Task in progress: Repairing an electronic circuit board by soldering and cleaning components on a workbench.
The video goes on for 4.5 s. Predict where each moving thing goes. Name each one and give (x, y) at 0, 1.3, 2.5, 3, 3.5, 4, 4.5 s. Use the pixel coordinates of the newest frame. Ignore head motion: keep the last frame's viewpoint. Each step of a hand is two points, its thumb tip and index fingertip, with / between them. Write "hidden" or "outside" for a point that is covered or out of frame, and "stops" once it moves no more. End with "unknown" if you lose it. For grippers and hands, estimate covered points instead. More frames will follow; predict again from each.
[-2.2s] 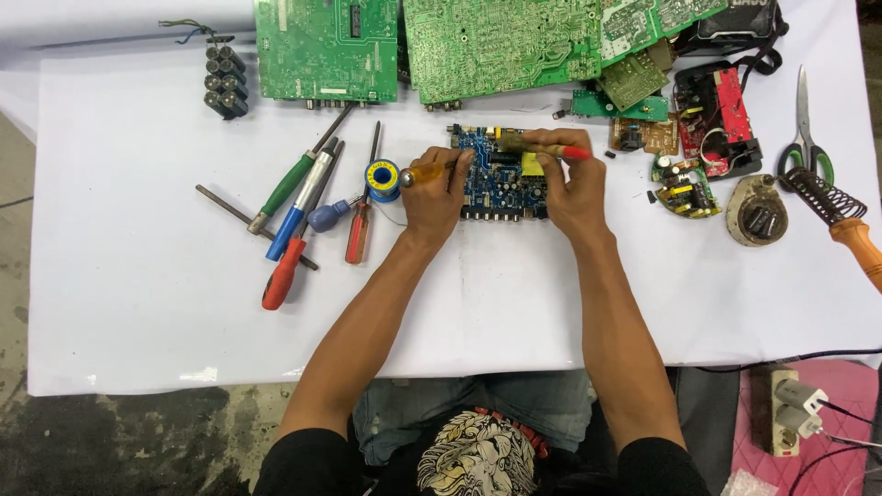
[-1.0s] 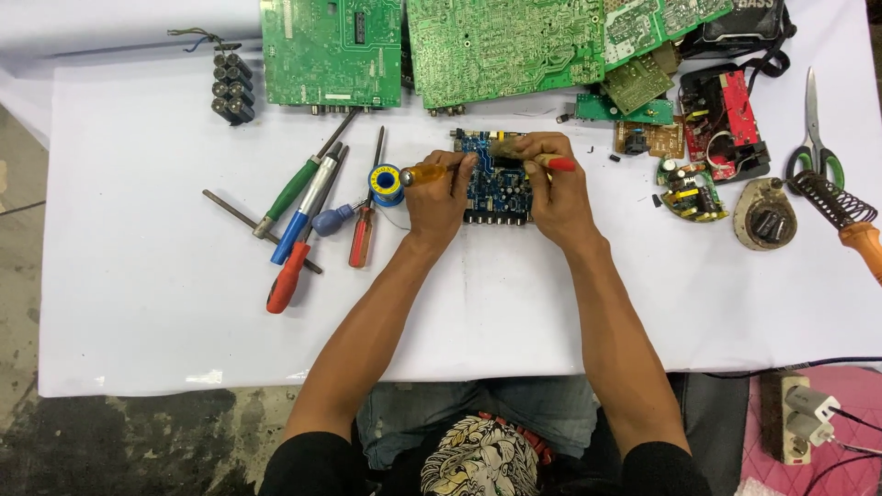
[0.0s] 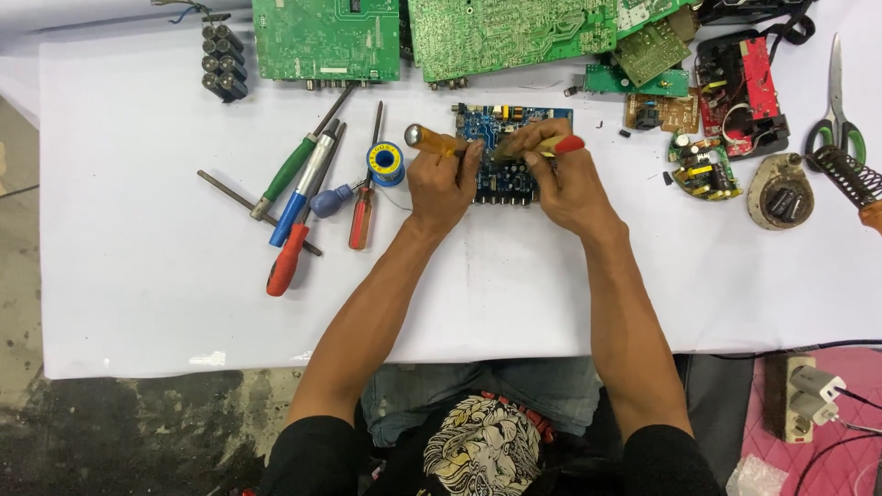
red-tipped wooden paintbrush: (537, 147) (531, 161) (562, 148) (551, 155) (543, 165) (565, 153) (601, 187)
amber-handled screwdriver: (442, 145) (458, 145) (458, 159) (466, 169) (462, 158) (463, 161) (429, 185)
left hand: (483, 141)/(470, 159) (487, 153)/(477, 164) (502, 161)/(485, 177) (504, 160)/(491, 174) (505, 163)/(491, 177) (508, 166)/(489, 182) (480, 158)/(476, 166)
right hand: (522, 150)/(523, 147) (514, 167)/(516, 159) (548, 149)/(556, 152) (538, 154)/(547, 157) (527, 163)/(543, 166) (546, 155)/(557, 151) (603, 199)/(594, 177)

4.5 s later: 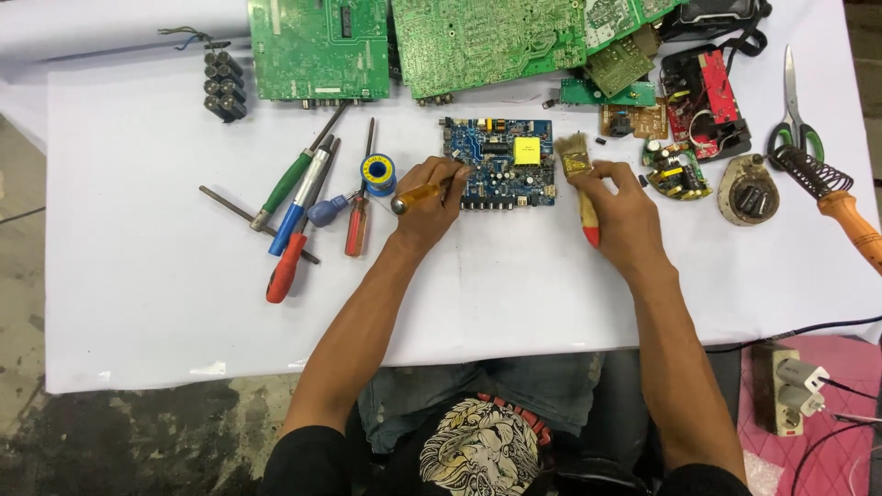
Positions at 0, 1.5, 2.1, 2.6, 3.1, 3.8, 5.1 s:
red-tipped wooden paintbrush: (582, 189) (579, 189) (579, 189) (583, 199) (616, 189) (518, 140) (570, 124)
amber-handled screwdriver: (420, 193) (433, 186) (433, 171) (427, 172) (430, 174) (431, 177) (423, 184)
right hand: (584, 201)/(575, 180) (559, 448)/(560, 475) (605, 214)/(569, 194) (614, 213)/(572, 197) (613, 198)/(615, 184) (505, 143)/(499, 132) (562, 124)/(557, 115)

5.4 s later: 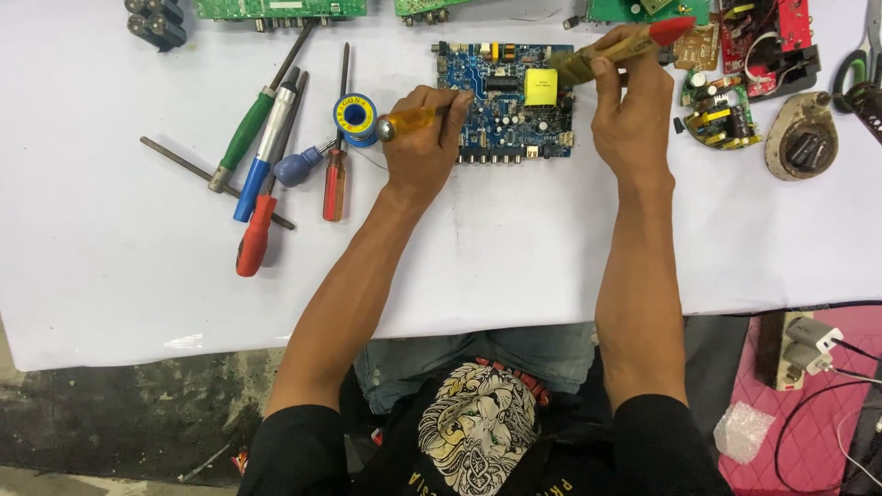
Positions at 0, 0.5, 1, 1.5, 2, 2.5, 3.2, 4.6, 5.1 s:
red-tipped wooden paintbrush: (617, 52) (614, 57) (618, 58) (560, 99) (547, 115) (540, 118) (527, 99) (536, 94) (517, 96)
amber-handled screwdriver: (413, 120) (413, 118) (412, 115) (431, 122) (424, 133) (435, 123) (440, 115) (433, 108) (426, 109)
left hand: (467, 97)/(458, 105) (469, 96)/(458, 105) (467, 96)/(456, 109) (489, 119)/(471, 130) (482, 118)/(470, 123) (488, 122)/(476, 127) (487, 119)/(467, 126) (478, 108)/(463, 111) (475, 103)/(462, 110)
right hand: (604, 59)/(600, 45) (601, 63)/(598, 55) (609, 64)/(612, 55) (554, 107)/(554, 108) (542, 118)/(536, 115) (529, 121)/(529, 119) (512, 101)/(511, 99) (513, 95)/(508, 80) (494, 95)/(493, 82)

